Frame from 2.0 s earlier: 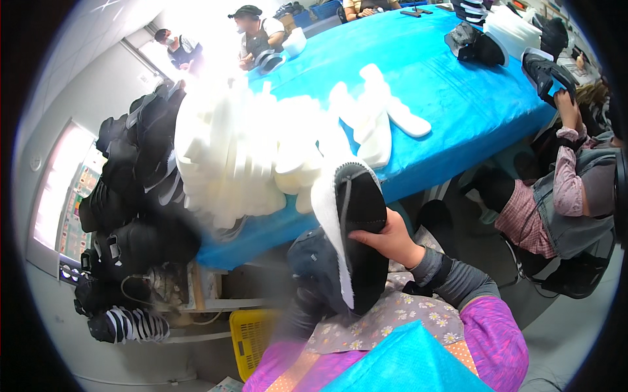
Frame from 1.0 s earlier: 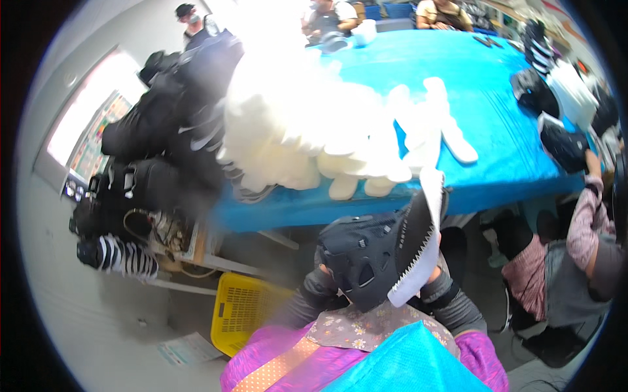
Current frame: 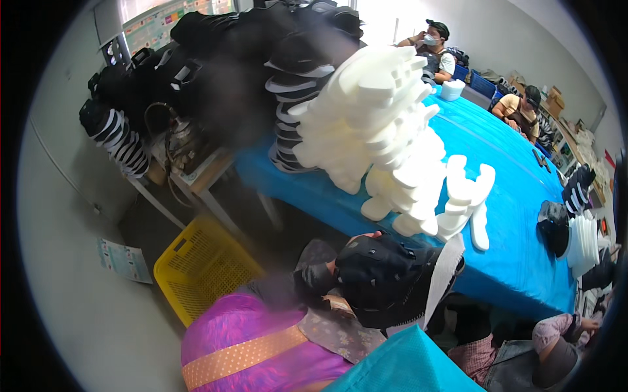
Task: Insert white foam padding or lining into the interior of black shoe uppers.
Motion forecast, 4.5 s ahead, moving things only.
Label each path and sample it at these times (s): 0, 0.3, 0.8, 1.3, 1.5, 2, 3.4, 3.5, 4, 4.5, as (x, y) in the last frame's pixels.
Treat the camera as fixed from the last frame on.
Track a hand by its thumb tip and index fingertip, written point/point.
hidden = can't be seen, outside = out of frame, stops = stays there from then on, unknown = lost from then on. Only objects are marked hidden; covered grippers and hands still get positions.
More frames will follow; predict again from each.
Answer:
black shoe upper: (394, 279) (391, 288) (376, 282) (370, 269) (361, 281) (362, 291) (383, 288) stops
left hand: (367, 247)/(378, 237) (388, 257)/(397, 251) (385, 259)/(395, 255) (376, 258)/(385, 253) (378, 260)/(385, 250) (375, 268)/(380, 255) (379, 271)/(381, 264) (379, 269)/(381, 263) (381, 268)/(382, 258) (369, 286)/(384, 273)
right hand: (391, 270)/(395, 265) (383, 272)/(388, 267) (400, 268)/(399, 267) (387, 268)/(388, 265) (384, 273)/(382, 270) (383, 274)/(384, 269) (407, 273)/(400, 265) (407, 274)/(400, 266) (401, 275)/(393, 271) (406, 274)/(401, 268)

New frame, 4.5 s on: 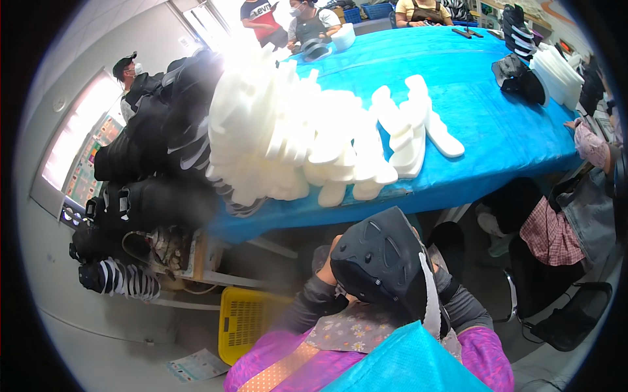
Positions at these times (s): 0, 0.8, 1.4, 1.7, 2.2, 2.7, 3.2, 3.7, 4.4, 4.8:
black shoe upper: (383, 261) (383, 271) (383, 272) (381, 273) (381, 274) (382, 277) (384, 271) (395, 268) (393, 266) (428, 264)
left hand: (371, 263)/(376, 244) (380, 256)/(380, 243) (386, 257)/(383, 244) (385, 260)/(381, 245) (384, 260)/(380, 243) (385, 256)/(383, 238) (387, 274)/(390, 254) (374, 283)/(378, 263) (381, 281)/(390, 259) (391, 285)/(406, 263)
right hand: (388, 235)/(382, 232) (377, 240)/(377, 232) (381, 238)/(381, 227) (380, 239)/(380, 229) (380, 240)/(380, 230) (379, 244)/(378, 237) (385, 242)/(385, 233) (394, 245)/(389, 240) (406, 250)/(400, 242) (415, 253)/(410, 243)

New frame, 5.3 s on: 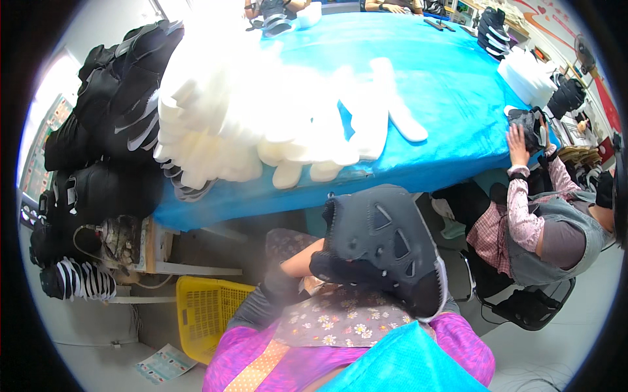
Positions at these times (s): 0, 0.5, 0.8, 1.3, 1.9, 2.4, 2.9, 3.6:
black shoe upper: (381, 245) (369, 237) (369, 243) (355, 256) (351, 265) (349, 261) (351, 261) (355, 255)
left hand: (348, 266)/(357, 251) (338, 257)/(346, 240) (331, 262)/(342, 243) (333, 240)/(341, 223) (333, 249)/(340, 232) stops
right hand: (380, 233)/(372, 222) (363, 223)/(354, 210) (358, 227)/(349, 214) (365, 236)/(348, 226) (351, 232)/(338, 239) (355, 233)/(342, 237) (356, 235)/(343, 237) (358, 231)/(350, 220)

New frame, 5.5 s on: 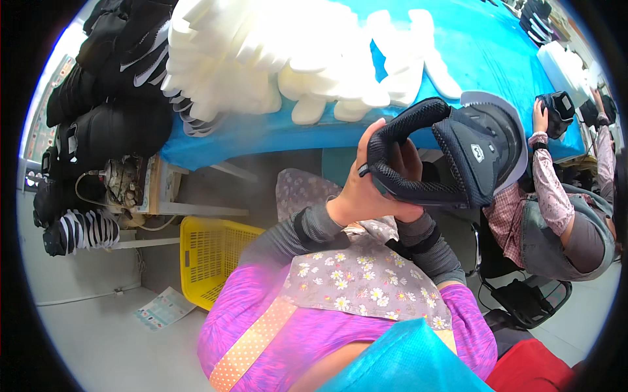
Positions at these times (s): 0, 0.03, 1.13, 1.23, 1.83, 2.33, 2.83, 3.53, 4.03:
black shoe upper: (446, 152) (446, 152) (403, 153) (396, 163) (389, 211) (386, 220) (389, 228) (386, 218) (395, 211)
left hand: (416, 213)/(378, 123) (417, 209)/(378, 123) (387, 197)/(371, 159) (382, 201)/(365, 163) (397, 189)/(381, 188) (393, 227)/(390, 212) (390, 229)/(382, 218) (394, 187)/(380, 196) (404, 194)/(387, 194)
right hand: (375, 169)/(384, 148) (375, 169)/(384, 148) (453, 173)/(420, 147) (445, 230)/(423, 213) (394, 227)/(410, 209) (391, 232)/(414, 218) (391, 242)/(411, 226) (390, 234)/(406, 205) (382, 216)/(413, 214)

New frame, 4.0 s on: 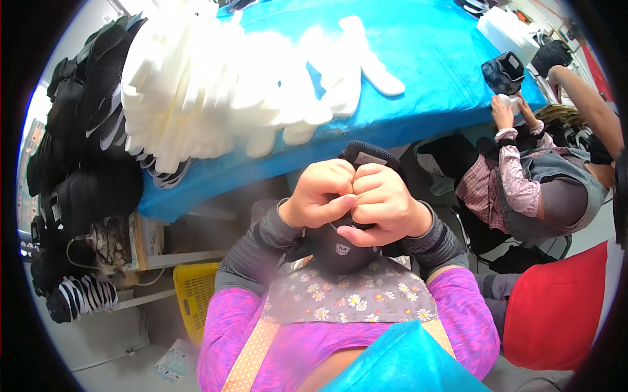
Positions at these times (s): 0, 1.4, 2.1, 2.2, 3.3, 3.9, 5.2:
black shoe upper: (351, 220) (363, 233) (348, 240) (349, 242) (339, 257) (352, 242) (312, 199)
left hand: (356, 203)/(341, 206) (356, 245)/(357, 229) (366, 271)/(336, 256) (364, 274)/(336, 257) (311, 260)/(302, 244) (336, 273)/(320, 249) (336, 247)/(311, 183)
right hand: (339, 228)/(369, 220) (376, 247)/(378, 233) (354, 222)/(368, 225) (354, 224)/(365, 229) (362, 236)/(373, 224) (366, 215)/(378, 213) (324, 223)/(324, 204)

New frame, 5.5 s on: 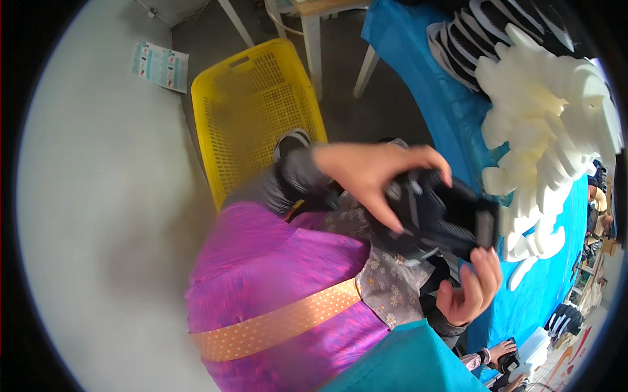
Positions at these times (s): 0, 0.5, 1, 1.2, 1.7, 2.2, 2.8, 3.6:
black shoe upper: (437, 214) (265, 107) (285, 156) (289, 156) (278, 158) (279, 162) (274, 169) (275, 169)
left hand: (393, 228)/(445, 184) (267, 112)/(247, 96) (298, 176)/(288, 175) (302, 174)/(292, 177) (299, 173)/(284, 178) (296, 180)/(285, 172) (288, 178)/(292, 169) (282, 172)/(254, 188)
right hand: (448, 275)/(462, 265) (470, 253)/(472, 247) (471, 258)/(471, 255) (473, 261)/(473, 258) (477, 257)/(477, 256) (472, 247)/(473, 244) (464, 238)/(465, 233) (464, 233)/(464, 229)

